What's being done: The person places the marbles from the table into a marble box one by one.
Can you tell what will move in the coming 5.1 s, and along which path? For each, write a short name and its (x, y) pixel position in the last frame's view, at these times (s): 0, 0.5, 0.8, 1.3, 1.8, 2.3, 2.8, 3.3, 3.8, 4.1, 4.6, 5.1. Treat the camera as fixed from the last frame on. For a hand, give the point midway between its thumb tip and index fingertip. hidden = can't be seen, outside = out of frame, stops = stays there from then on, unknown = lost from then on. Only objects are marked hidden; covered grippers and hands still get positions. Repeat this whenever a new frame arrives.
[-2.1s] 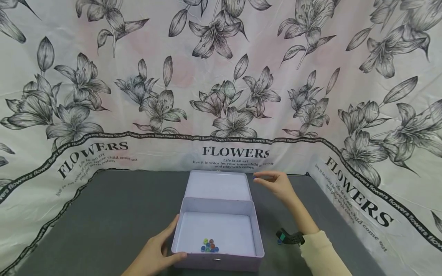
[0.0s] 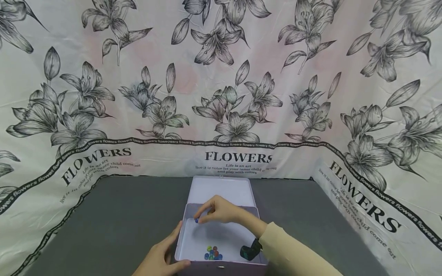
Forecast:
blue glass marble: (197, 221) (198, 239) (206, 252) stops
blue glass marble: (285, 249) (285, 249) (285, 249) (285, 249) (285, 249) (285, 249) (285, 246) (285, 245) (283, 235) (283, 219) (274, 202) (248, 187)
right hand: (201, 219) (202, 237) (202, 229) (229, 207) (278, 217) (284, 240) (287, 244) (289, 243) (286, 234) (286, 219) (277, 201) (251, 186)

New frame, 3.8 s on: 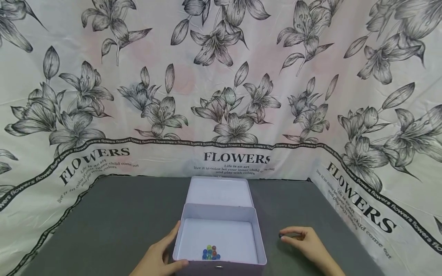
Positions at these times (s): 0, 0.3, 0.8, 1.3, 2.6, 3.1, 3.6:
blue glass marble: (280, 235) (280, 220) (272, 202) (246, 187) (198, 207) (192, 229) (192, 244)
right hand: (283, 234) (283, 219) (274, 201) (250, 186) (202, 205) (197, 227) (196, 230)

